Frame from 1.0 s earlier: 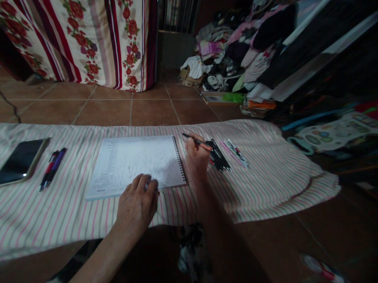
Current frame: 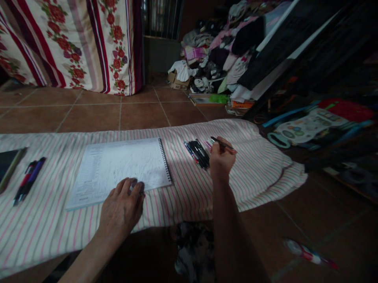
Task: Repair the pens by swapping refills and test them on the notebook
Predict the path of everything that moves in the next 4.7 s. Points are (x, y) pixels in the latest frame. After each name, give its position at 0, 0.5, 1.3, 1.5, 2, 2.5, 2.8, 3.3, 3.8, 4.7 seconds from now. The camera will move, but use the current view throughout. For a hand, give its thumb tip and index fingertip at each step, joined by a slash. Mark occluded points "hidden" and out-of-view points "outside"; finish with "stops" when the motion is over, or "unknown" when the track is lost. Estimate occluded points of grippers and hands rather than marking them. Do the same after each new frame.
orange and black pen: (223, 145) (228, 144) (208, 148) (208, 148) (205, 148) (204, 149) stops
left hand: (140, 194)/(142, 186) (141, 194)/(142, 186) (141, 194)/(142, 186) (141, 193)/(142, 186) (141, 193)/(143, 186) (141, 193)/(143, 186) (140, 193)/(143, 186) (137, 188)/(140, 183) (92, 178)/(96, 175) (48, 185)/(53, 183)
right hand: (217, 143)/(216, 138) (220, 149)/(221, 143) (210, 155)/(211, 152) (210, 155)/(210, 151) (210, 155)/(207, 149) (209, 156)/(204, 150) (206, 152)/(204, 148) (152, 153)/(148, 150) (125, 160)/(121, 158) (119, 163)/(115, 162)

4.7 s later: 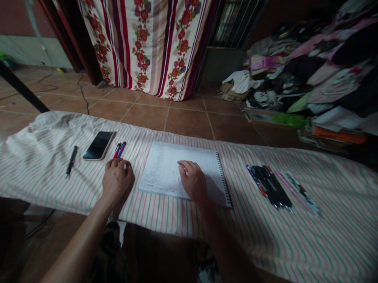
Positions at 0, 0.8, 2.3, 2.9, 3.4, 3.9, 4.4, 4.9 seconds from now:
purple pen barrel: (121, 150) (136, 157) (166, 162) (168, 163) stops
left hand: (129, 166)/(130, 165) (130, 163)/(129, 159) (177, 162)/(178, 159) (180, 162)/(181, 159) (184, 163)/(185, 160) (179, 164)/(181, 162) stops
right hand: (181, 166)/(176, 164) (181, 167)/(176, 164) (193, 161)/(189, 157) (196, 160)/(191, 158) (198, 158)/(195, 162) (196, 162)/(193, 159) (196, 160)/(193, 164) (197, 159)/(192, 163)

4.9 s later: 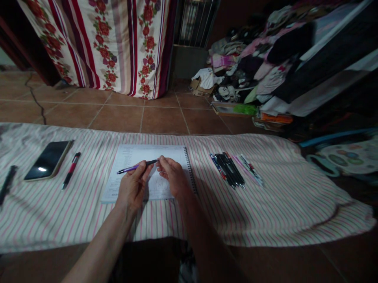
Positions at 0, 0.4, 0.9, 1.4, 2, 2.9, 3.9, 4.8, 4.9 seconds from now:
small pen tip cone: hidden hidden hidden (159, 162) (173, 160) (179, 165) (180, 167) hidden hidden
right hand: (160, 157)/(157, 161) (158, 160)/(156, 160) (159, 159)/(158, 164) (161, 158)/(160, 161) (174, 160)/(171, 159) (181, 165)/(177, 164) (185, 165)/(177, 162) (163, 167)/(159, 163) (162, 167)/(158, 164)

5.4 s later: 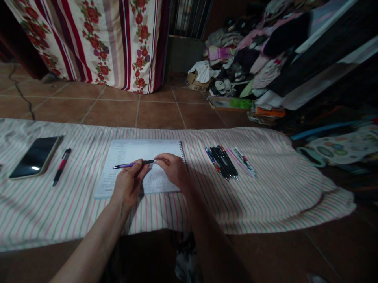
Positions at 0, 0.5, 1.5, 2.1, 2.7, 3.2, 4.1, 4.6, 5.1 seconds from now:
purple pen barrel: (126, 165) (127, 165) (149, 162) stops
black pen grip section: (148, 161) (147, 161) (162, 157) (161, 155) (160, 154) (159, 155) (154, 156) stops
left hand: (141, 164)/(140, 162) (140, 163)/(139, 161) (145, 166)/(146, 162) (151, 169)/(151, 166) (152, 168)/(154, 172) (151, 169)/(152, 170) (154, 164)/(153, 174) stops
right hand: (157, 161)/(153, 160) (158, 161)/(153, 160) (159, 157)/(159, 153) (157, 153)/(158, 156) (157, 155)/(157, 154) (152, 154)/(155, 159) (153, 155)/(152, 152) (152, 156)/(151, 157) (152, 156)/(152, 157)

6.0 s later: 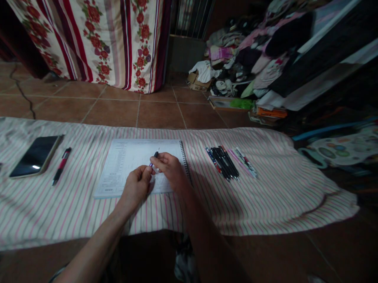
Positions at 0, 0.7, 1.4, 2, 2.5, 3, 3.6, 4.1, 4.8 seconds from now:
purple pen barrel: (151, 165) (151, 165) (151, 165) (151, 166) (151, 166) (151, 166) (151, 168) (149, 171) (147, 174)
black pen grip section: (156, 156) (157, 155) (155, 155) (155, 156) (155, 156) (156, 156) (158, 155) (161, 154) (172, 151)
thin pen refill: hidden hidden hidden hidden hidden hidden (154, 164) (156, 163) (165, 161)
right hand: (151, 157)/(153, 159) (151, 158)/(154, 157) (153, 157)/(156, 150) (152, 157)/(157, 149) (152, 157)/(157, 148) (155, 155)/(158, 148) (159, 153)/(159, 148) (162, 153)/(162, 147) (172, 149)/(173, 146)

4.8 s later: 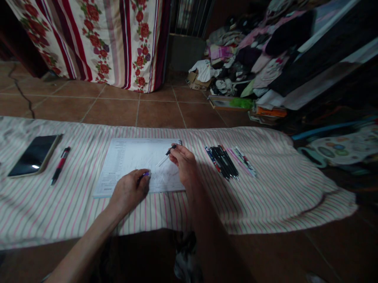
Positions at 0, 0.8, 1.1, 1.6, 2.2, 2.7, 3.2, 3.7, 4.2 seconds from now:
purple pen barrel: (146, 174) (142, 164) (142, 167) (139, 169) (143, 169) (148, 168) (150, 168) (151, 169) (146, 165)
black pen grip section: (171, 150) (153, 158) (153, 159) (163, 154) (174, 155) (172, 160) (172, 164) stops
thin pen refill: (164, 160) (146, 162) (146, 163) (150, 164) (153, 167) (158, 168) (159, 170) (160, 171) hidden
left hand: (146, 176)/(148, 171) (143, 166)/(143, 164) (141, 166)/(140, 169) (138, 168)/(138, 172) (142, 170)/(142, 172) (148, 171)/(147, 174) (151, 170)/(149, 174) (152, 171)/(152, 172) (148, 167)/(151, 163)
right hand: (171, 148)/(172, 146) (152, 158)/(155, 154) (153, 158)/(156, 154) (163, 153)/(165, 149) (175, 156)/(176, 153) (175, 162)/(173, 159) (176, 164)/(174, 161) (175, 158)/(174, 158) (171, 157)/(169, 157)

